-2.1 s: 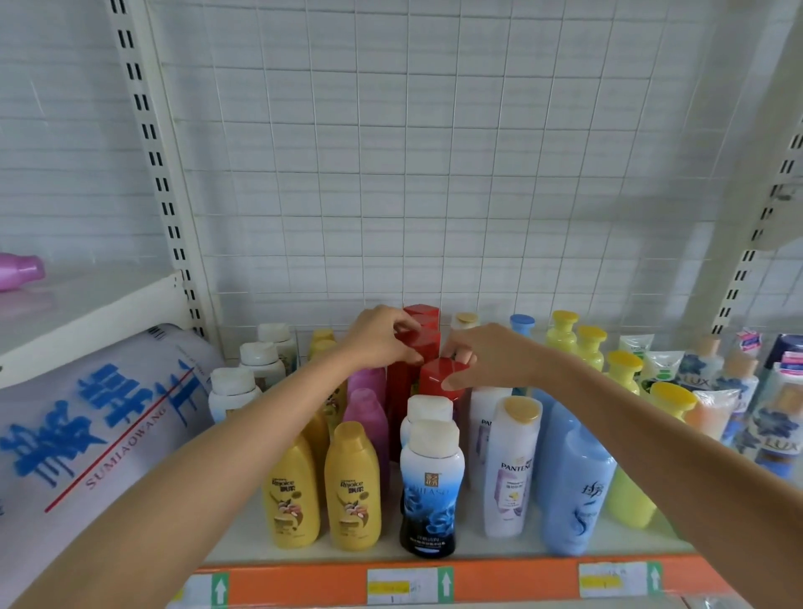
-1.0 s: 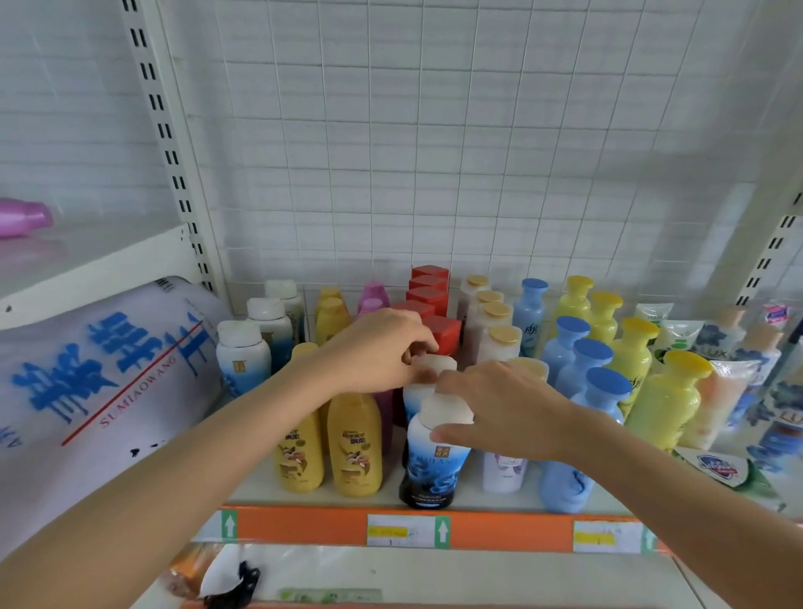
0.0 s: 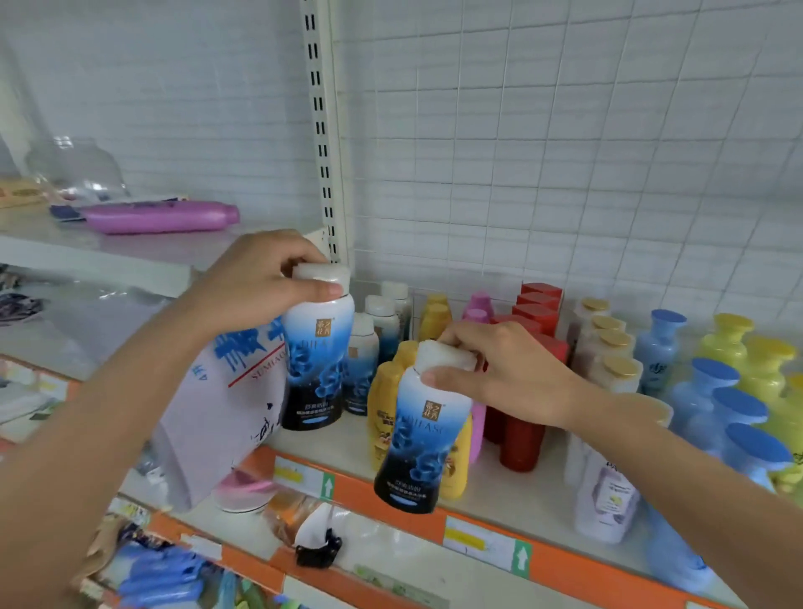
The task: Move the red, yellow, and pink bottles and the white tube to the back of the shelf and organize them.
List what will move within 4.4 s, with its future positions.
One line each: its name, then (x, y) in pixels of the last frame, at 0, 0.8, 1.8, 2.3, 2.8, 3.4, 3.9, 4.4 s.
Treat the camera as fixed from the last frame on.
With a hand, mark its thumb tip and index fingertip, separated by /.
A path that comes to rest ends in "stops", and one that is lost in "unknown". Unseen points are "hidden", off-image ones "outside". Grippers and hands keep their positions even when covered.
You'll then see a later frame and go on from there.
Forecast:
blue and white shampoo bottle: (423, 429) (321, 377) (360, 350) stops
blue and white shampoo bottle: (315, 348) (287, 389) (324, 374) stops
red shampoo bottle: (527, 414) (527, 414) (528, 404) (544, 440) (537, 440) (523, 426) stops
red shampoo bottle: (504, 377) (504, 377) (500, 375) (512, 377) (524, 375) (522, 348) (525, 356) (525, 356)
left hand: (353, 292)/(337, 274) (312, 358)/(323, 341) (516, 327)/(527, 306) (536, 349)/(535, 317) (552, 351)/(548, 322) (527, 348)/(543, 320) (434, 295)/(442, 291) (422, 360)/(430, 342)
right hand: (419, 372)/(440, 360) (320, 341)/(347, 342) (522, 371)/(512, 330) (535, 402)/(545, 366) (518, 398)/(521, 353) (505, 387)/(510, 344) (497, 377)/(501, 338) (454, 353)/(453, 339)

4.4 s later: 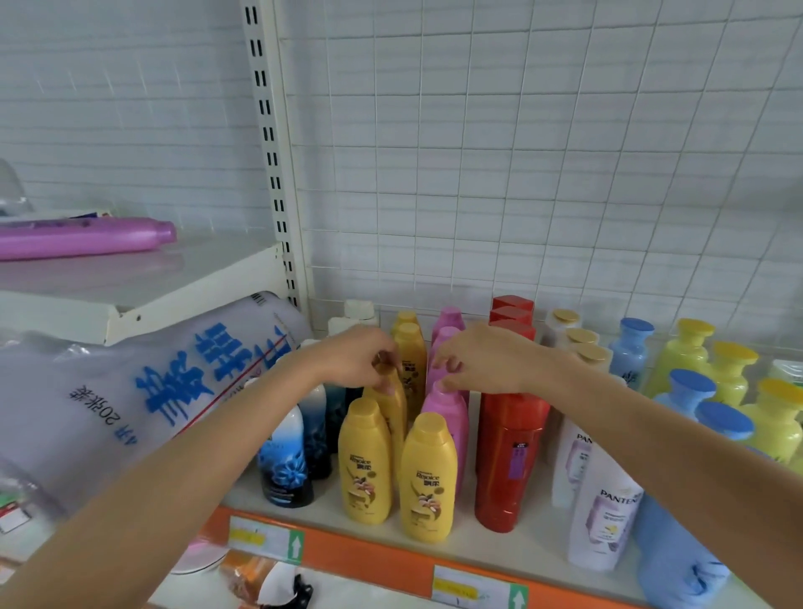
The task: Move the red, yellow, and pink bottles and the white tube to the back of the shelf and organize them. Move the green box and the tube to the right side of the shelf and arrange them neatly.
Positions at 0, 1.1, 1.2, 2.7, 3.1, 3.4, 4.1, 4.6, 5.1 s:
yellow Rejoice bottle: (428, 478) (425, 479) (424, 479) (393, 497) hidden hidden hidden hidden hidden
yellow Rejoice bottle: (365, 462) (369, 445) (375, 428) (419, 455) hidden hidden hidden hidden hidden
yellow Rejoice bottle: (389, 408) (395, 381) (395, 381) hidden hidden hidden hidden hidden hidden
left hand: (397, 390)/(404, 368) (377, 426)/(388, 393) (382, 413)/(391, 386) (639, 399)/(644, 388) outside outside outside outside outside
right hand: (433, 382)/(430, 365) (415, 462)/(416, 422) (413, 456)/(415, 417) (724, 454)/(708, 421) outside outside outside outside outside

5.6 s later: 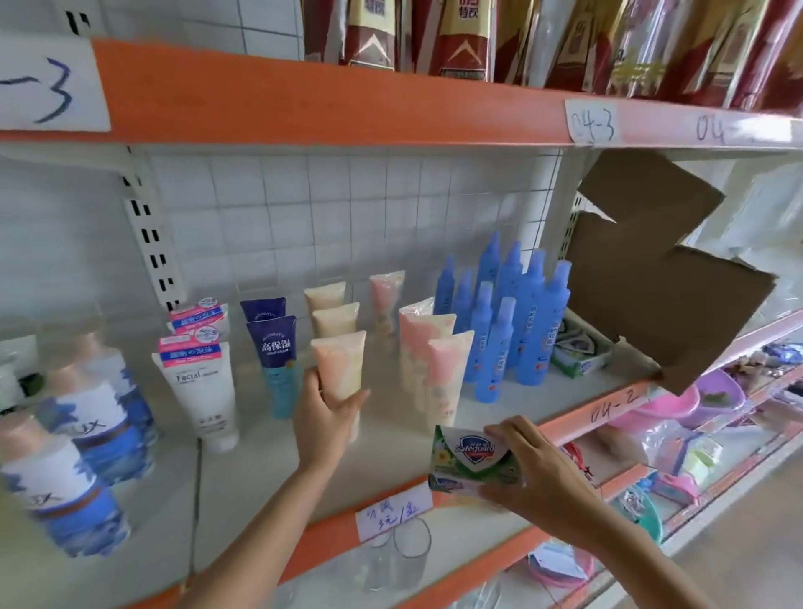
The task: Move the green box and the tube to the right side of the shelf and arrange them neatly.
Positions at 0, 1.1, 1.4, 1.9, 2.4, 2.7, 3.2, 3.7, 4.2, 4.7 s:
peach and cream tube: (340, 379) (358, 379) stops
green Safeguard soap box: (474, 461) (516, 438) (593, 411) (627, 371) (617, 360) (624, 359) (653, 354) hidden hidden hidden
pink and cream tube: (413, 333) (413, 333) (413, 333) (413, 333) (413, 333) (413, 333) (413, 333) (405, 313) (399, 312) (400, 324)
pink and cream tube: (428, 352) (428, 352) (428, 352) (428, 352) (428, 352) (428, 352) (428, 352) (428, 352) (428, 352) (423, 332)
left hand: (369, 391)/(337, 376) (477, 416)/(464, 406) (589, 433)/(570, 409) (611, 388)/(596, 372) (597, 379)/(571, 353) (597, 383)/(585, 372) (464, 356)/(454, 360) (348, 304)/(338, 289) (339, 315)/(337, 306) (372, 367)/(355, 357)
right hand: (472, 481)/(478, 418) (518, 459)/(499, 405) (588, 433)/(567, 385) (632, 375)/(613, 357) (621, 374)/(611, 359) (613, 362)/(599, 348) (509, 321)/(495, 321) (406, 310)/(410, 313) (400, 291)/(394, 291) (423, 321)/(426, 322)

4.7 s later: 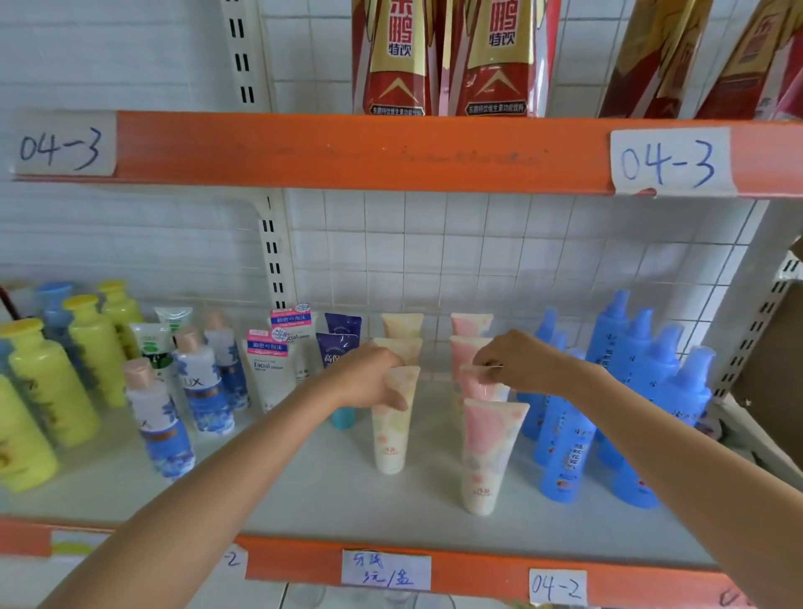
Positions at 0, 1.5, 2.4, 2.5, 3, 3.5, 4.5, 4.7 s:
peach and cream tube: (393, 418) (390, 418) (357, 385) (357, 385) (357, 385) (357, 385) hidden hidden
pink and cream tube: (482, 387) (464, 411) (425, 413) (425, 413) (425, 413) (425, 413) hidden hidden
LUX bottle with blue flowers: (159, 421) (159, 421) (145, 433) (149, 430) (162, 427) (157, 428) (103, 409) (103, 409)
LUX bottle with blue flowers: (203, 383) (203, 383) (203, 383) (203, 383) (188, 380) (193, 379) (173, 366) (173, 366)
left hand: (407, 407)/(391, 392) (377, 374)/(387, 360) (61, 365)/(81, 359) (69, 376)/(87, 367) (176, 375)/(187, 347) (186, 368)/(193, 352) outside outside
right hand: (481, 375)/(489, 378) (444, 391)/(443, 371) (100, 400)/(131, 363) (114, 400)/(139, 362) (152, 402)/(160, 366) (154, 401)/(172, 362) outside outside

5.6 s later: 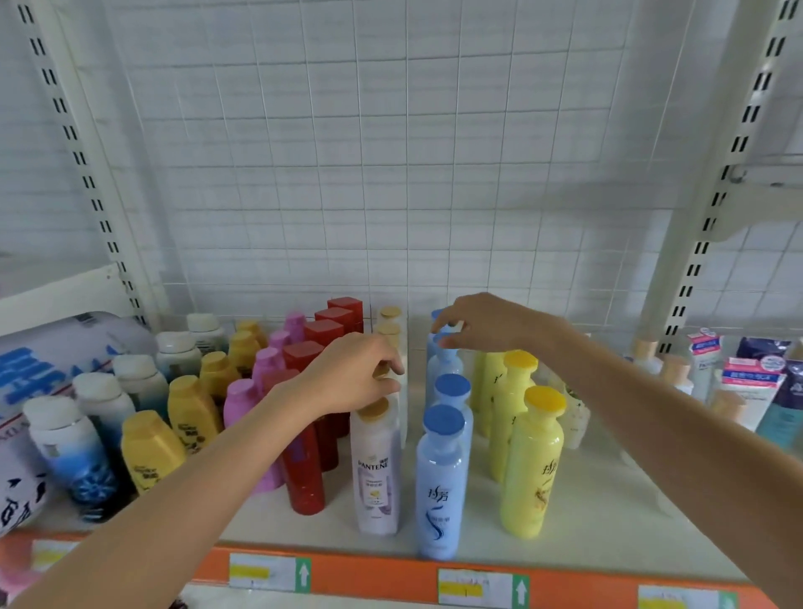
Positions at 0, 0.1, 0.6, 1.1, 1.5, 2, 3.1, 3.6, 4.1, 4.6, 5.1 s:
light blue shampoo bottle: (440, 483) (440, 483) (440, 483) (440, 483) (454, 468) (440, 471) hidden hidden hidden hidden hidden
blue and white shampoo bottle: (178, 357) (178, 357) (178, 357) (178, 357) (178, 357) (178, 357) (173, 365) (161, 351) (160, 351) (160, 351) (176, 363)
blue and white shampoo bottle: (207, 334) (207, 334) (207, 334) (207, 334) (207, 334) (207, 334) (207, 334) (199, 348) (183, 343) (170, 342) (149, 336)
left hand: (401, 382)/(404, 368) (400, 383)/(403, 372) (399, 374)/(405, 368) (398, 373)/(407, 367) (399, 374)/(410, 367) (324, 351)/(331, 345) (170, 353)/(183, 330) (168, 336)/(174, 328) (165, 340)/(175, 332) (158, 343)/(179, 328) (177, 346)/(196, 331)
right hand: (435, 341)/(430, 333) (435, 353)/(429, 357) (444, 375)/(427, 362) (416, 438)/(424, 414) (439, 427)/(439, 406) (345, 364)/(339, 352) (201, 315)/(207, 303) (207, 318)/(212, 308) (204, 325)/(201, 308) (197, 323)/(209, 308) (191, 324)/(201, 315)

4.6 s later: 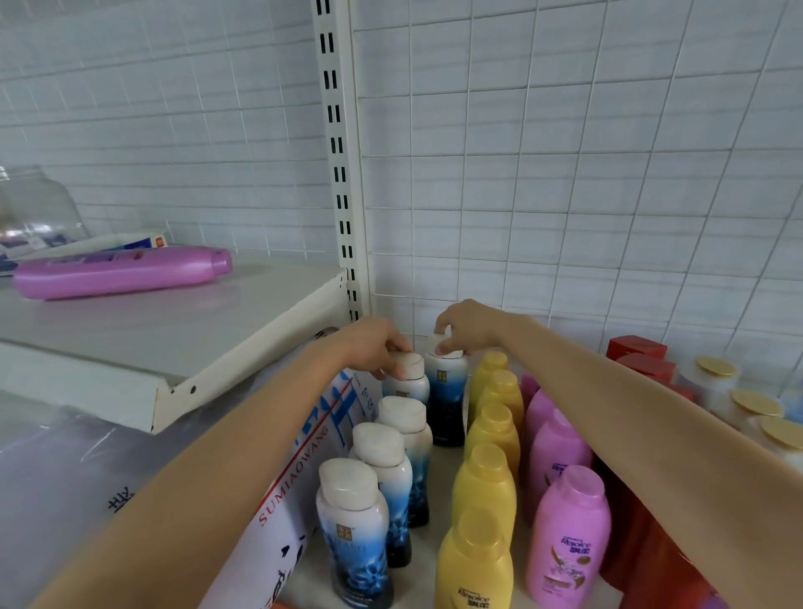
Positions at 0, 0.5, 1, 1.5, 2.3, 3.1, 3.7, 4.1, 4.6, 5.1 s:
blue and white shampoo bottle: (388, 483) (388, 483) (388, 483) (388, 483) (388, 483) (389, 488) (393, 482) (402, 490) stops
blue and white shampoo bottle: (412, 447) (412, 447) (412, 447) (412, 447) (407, 457) (402, 457) (405, 482) stops
blue and white shampoo bottle: (406, 387) (430, 406) (429, 407) (430, 403) (429, 403) (428, 443) (428, 443) (428, 443) hidden hidden
blue and white shampoo bottle: (445, 387) (450, 387) (445, 387) (432, 375) (385, 437) stops
left hand: (401, 375)/(413, 355) (428, 383)/(439, 363) (424, 387)/(433, 368) (411, 375)/(424, 351) (397, 420)/(411, 391) (371, 438)/(392, 416) (379, 446)/(402, 414) (384, 446)/(407, 412) (356, 520)/(371, 478) (370, 516)/(386, 470)
right hand: (432, 350)/(434, 328) (429, 351)/(428, 337) (430, 358)/(428, 342) (434, 350)/(430, 330) (411, 388)/(420, 365) (400, 413)/(403, 388) (406, 402)/(395, 368) (429, 390)/(413, 369) (387, 454)/(393, 421) (376, 446)/(384, 422)

